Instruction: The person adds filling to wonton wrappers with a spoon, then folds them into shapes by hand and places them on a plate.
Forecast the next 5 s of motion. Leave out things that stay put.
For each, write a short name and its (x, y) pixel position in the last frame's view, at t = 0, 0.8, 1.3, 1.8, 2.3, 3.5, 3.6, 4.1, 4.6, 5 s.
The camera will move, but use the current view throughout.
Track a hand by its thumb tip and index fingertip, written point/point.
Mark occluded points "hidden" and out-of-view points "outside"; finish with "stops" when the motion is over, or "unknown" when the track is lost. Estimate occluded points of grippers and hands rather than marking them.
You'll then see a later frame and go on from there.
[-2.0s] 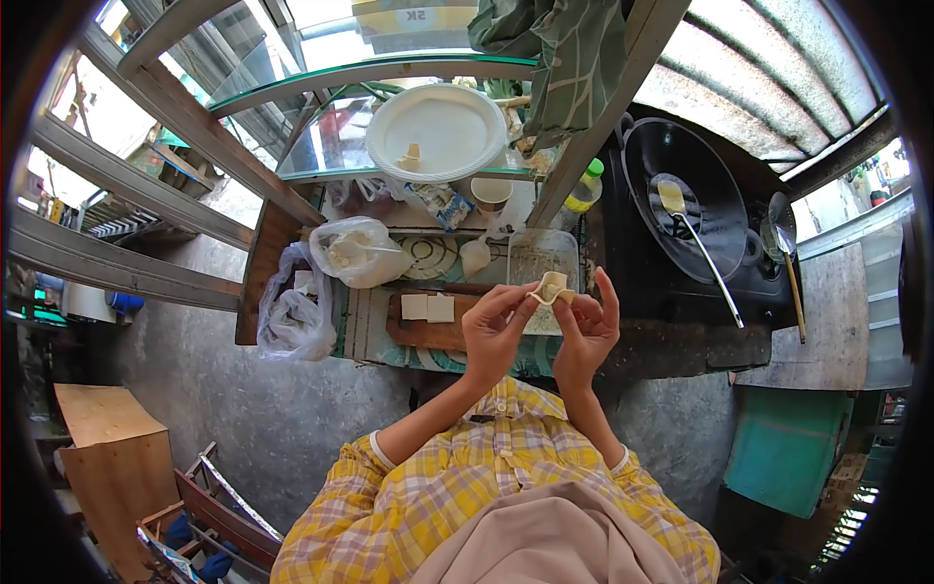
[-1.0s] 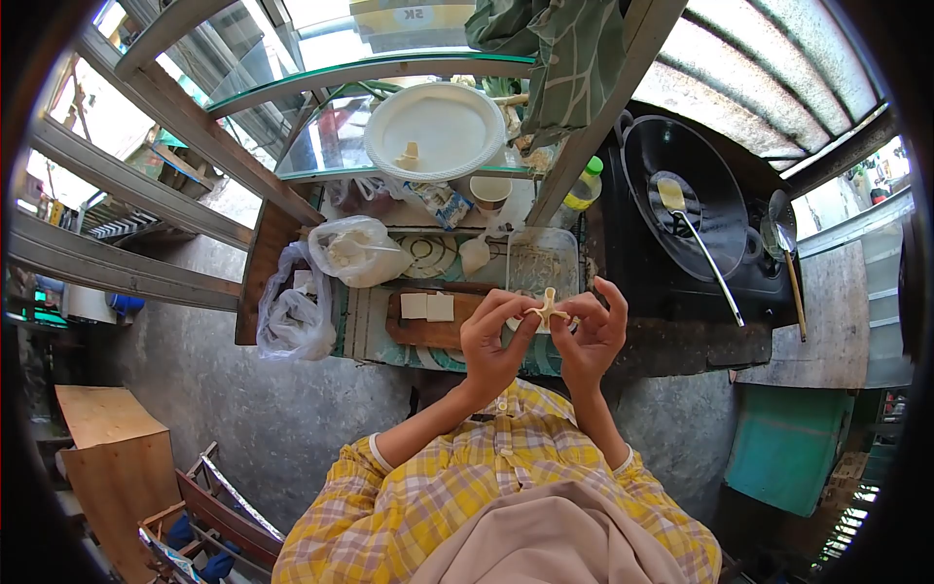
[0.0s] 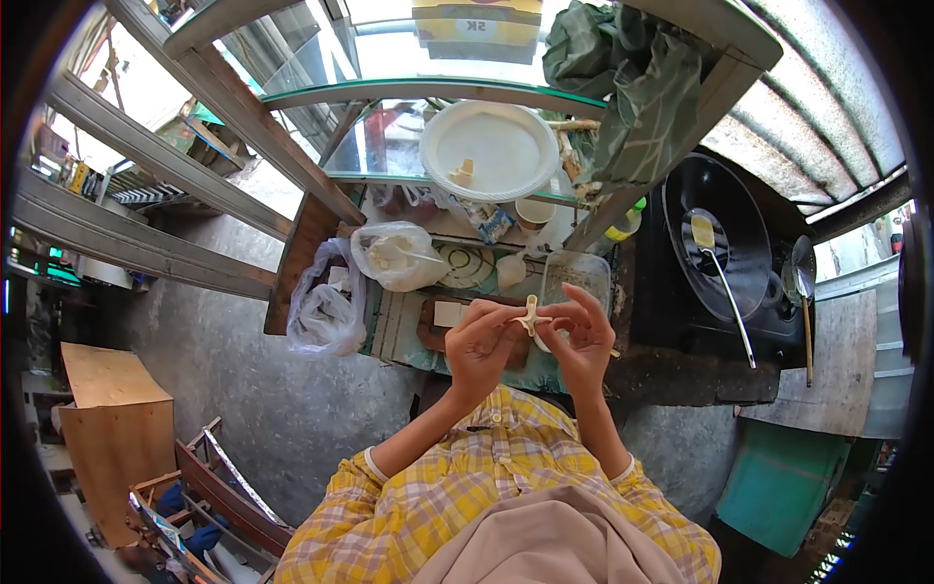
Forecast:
pale yellow wonton: (531, 320) (489, 180) stops
pale square wonton wrapper: (472, 318) (472, 318) (472, 318) (472, 318) (472, 318) (466, 318) (455, 315) (495, 348) hidden hidden
small gold spoon: (583, 322) (583, 322) (583, 322) (583, 322) (583, 322) (583, 322) (583, 322) (583, 322) (585, 327) (604, 335)
left hand: (519, 325)/(520, 310) (421, 291)/(423, 278) (420, 287)/(428, 281) (416, 282)/(425, 274) (400, 275)/(407, 268) (430, 305)/(434, 301) (442, 307)/(441, 299) (503, 343)/(501, 335) (527, 382)/(543, 342) (528, 382)/(543, 342)
right hand: (541, 325)/(563, 286) (487, 180)/(488, 155) (497, 180)/(495, 152) (499, 170)/(478, 138) (492, 223)/(488, 212) (473, 321)/(470, 307) (468, 325)/(465, 307) (569, 353)/(580, 348) (587, 318)/(586, 314) (593, 326)/(592, 323)

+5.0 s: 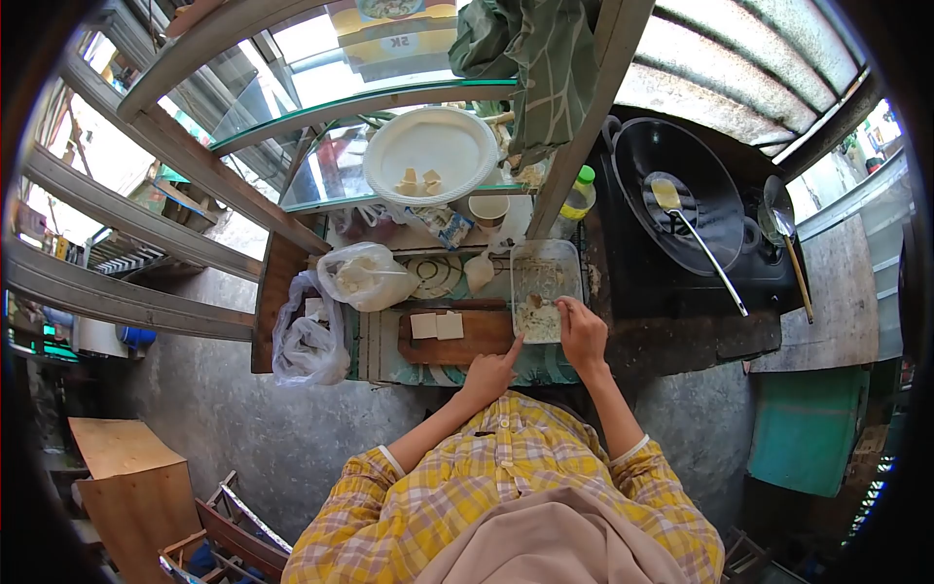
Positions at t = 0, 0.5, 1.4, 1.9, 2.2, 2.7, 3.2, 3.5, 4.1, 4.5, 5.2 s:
pale square wonton wrapper: hidden hidden hidden hidden hidden hidden hidden hidden (509, 338) (527, 368) hidden
small gold spoon: (553, 302) (547, 312) (548, 323) (562, 313) (549, 313) (557, 305) (563, 305) (571, 303) (589, 305) (565, 313) (552, 314)
left hand: (514, 377)/(519, 334) (514, 377)/(515, 333) (511, 376)/(517, 333) (511, 376)/(516, 332) (511, 377)/(515, 333) (511, 376)/(515, 332) (510, 376)/(515, 332) (510, 376)/(514, 333) (512, 332)/(506, 316) (525, 370)/(531, 339) (516, 374)/(519, 339)
right hand: (563, 307)/(563, 304) (553, 314)/(553, 315) (558, 318)/(554, 325) (586, 311)/(576, 314) (564, 325)/(557, 320) (576, 315)/(571, 308) (590, 311)/(584, 306) (605, 305)/(595, 303) (637, 304)/(622, 305) (589, 310)/(580, 312) (565, 320)/(562, 319)

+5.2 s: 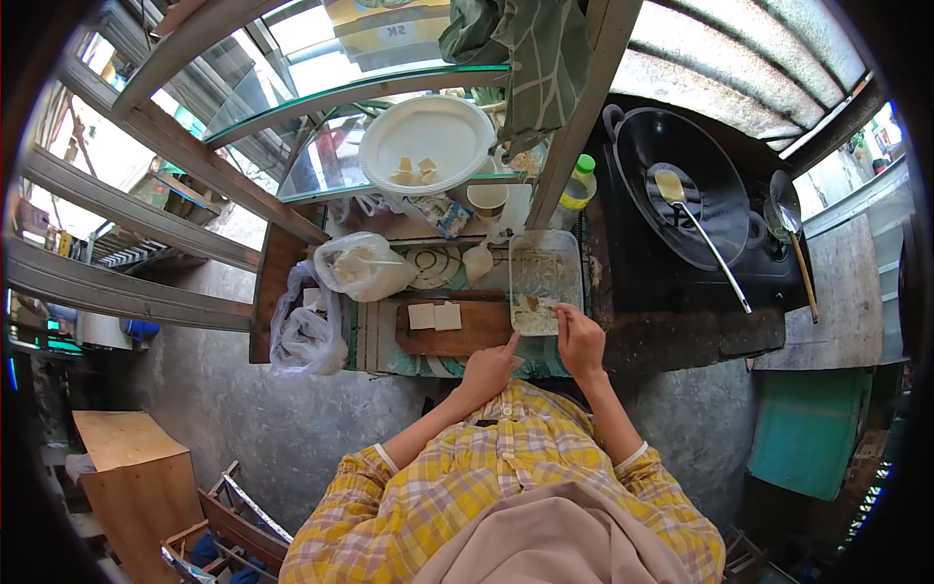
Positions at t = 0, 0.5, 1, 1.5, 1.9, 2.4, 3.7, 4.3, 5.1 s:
pale square wonton wrapper: hidden hidden hidden hidden hidden hidden (534, 319) (536, 327) (506, 304)
small gold spoon: (550, 307) (542, 312) (547, 319) (551, 319) (550, 321) (569, 317) (581, 316) (584, 322) (549, 330)
right hand: (563, 313)/(560, 311) (554, 318)/(551, 318) (562, 318)/(556, 322) (567, 317)/(564, 317) (567, 318)/(561, 322) (612, 319)/(600, 319) (631, 327)/(627, 336) (633, 336)/(628, 346) (562, 355)/(557, 341)

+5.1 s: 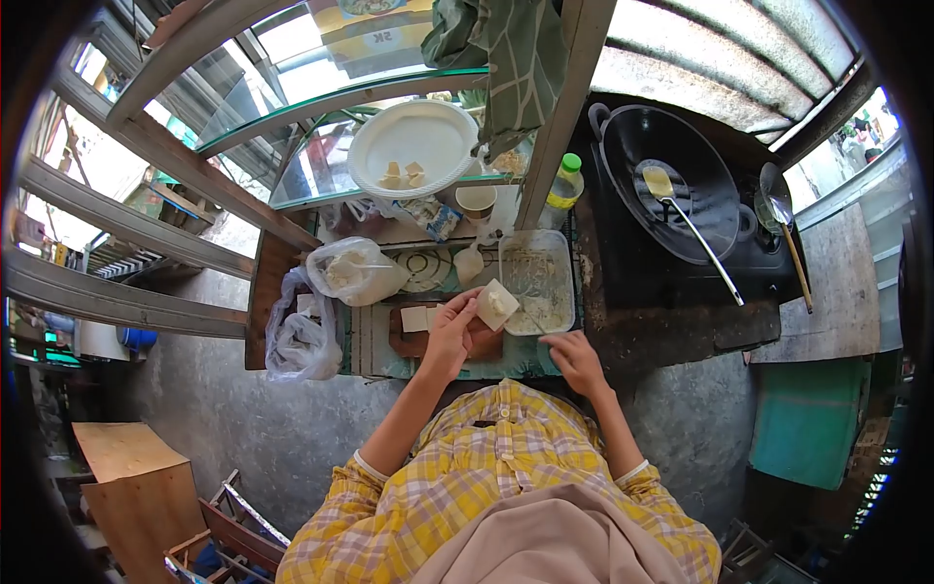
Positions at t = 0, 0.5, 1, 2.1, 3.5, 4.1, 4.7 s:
pale square wonton wrapper: (495, 304) (520, 327) (519, 327) (518, 317) (517, 307) (516, 311) (518, 318)
left hand: (472, 299)/(486, 290) (504, 317)/(516, 308) (510, 343)/(508, 299) (517, 346)/(507, 309) (505, 318)/(508, 304) (504, 320)/(507, 309) (508, 326)/(510, 313)
right hand: (554, 352)/(548, 339) (533, 338)/(526, 319) (526, 344)/(523, 318) (533, 318)/(524, 313) (525, 316)/(520, 310) (522, 322)/(523, 315) (523, 325)/(524, 315)

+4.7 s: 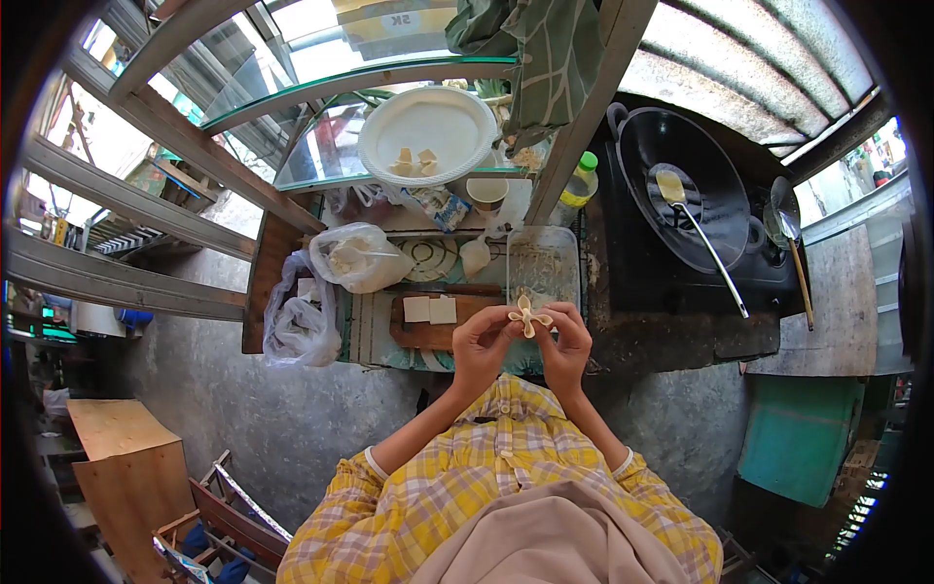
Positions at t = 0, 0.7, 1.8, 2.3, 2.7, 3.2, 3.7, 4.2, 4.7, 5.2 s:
pale square wonton wrapper: (527, 317) (493, 309) (450, 155) stops
small gold spoon: hidden hidden (542, 327) (542, 327) (542, 327) (542, 327) (542, 327) (541, 309) (540, 289) (538, 293)
left hand: (517, 325)/(520, 312) (478, 320)/(480, 305) (359, 291)/(371, 285) (355, 282)/(371, 279) (357, 281)/(372, 280) (366, 278)/(381, 278) (374, 281)/(387, 280) (448, 319)/(445, 318) (503, 356)/(500, 351) (501, 363)/(496, 359)
right hand: (532, 325)/(533, 315) (496, 315)/(495, 306) (458, 151)/(458, 147) (439, 162)/(447, 159) (432, 312)/(432, 286) (443, 321)/(441, 292) (445, 317)/(443, 301) (496, 299)/(507, 278) (547, 284)/(547, 283) (547, 292)/(545, 292)

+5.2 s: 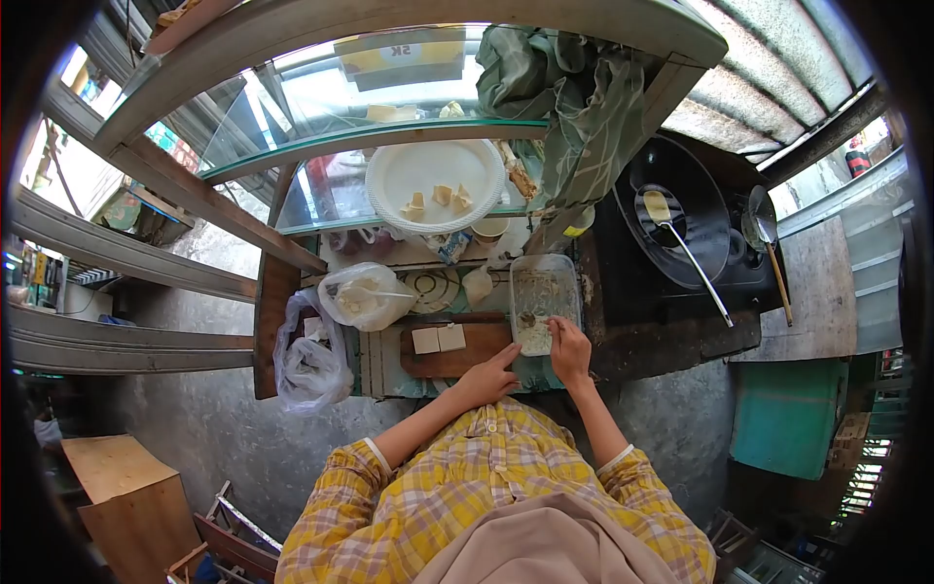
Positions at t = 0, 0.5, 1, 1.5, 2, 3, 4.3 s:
pale square wonton wrapper: hidden hidden hidden (502, 345) (509, 309) (505, 318) (517, 330)
small gold spoon: (546, 323) (532, 326) (559, 336) (577, 320) (572, 317) (562, 324) (544, 365)
left hand: (516, 388)/(511, 384) (514, 391)/(509, 386) (515, 390)/(510, 385) (498, 340)/(506, 343) (490, 292)/(508, 297) (490, 303)/(512, 305) (497, 308)/(521, 311)
right hand: (556, 322)/(553, 321) (543, 329)/(541, 329) (581, 335)/(571, 337) (616, 338)/(602, 331) (617, 333)/(599, 333) (613, 338)/(605, 344) (531, 331)/(522, 318)

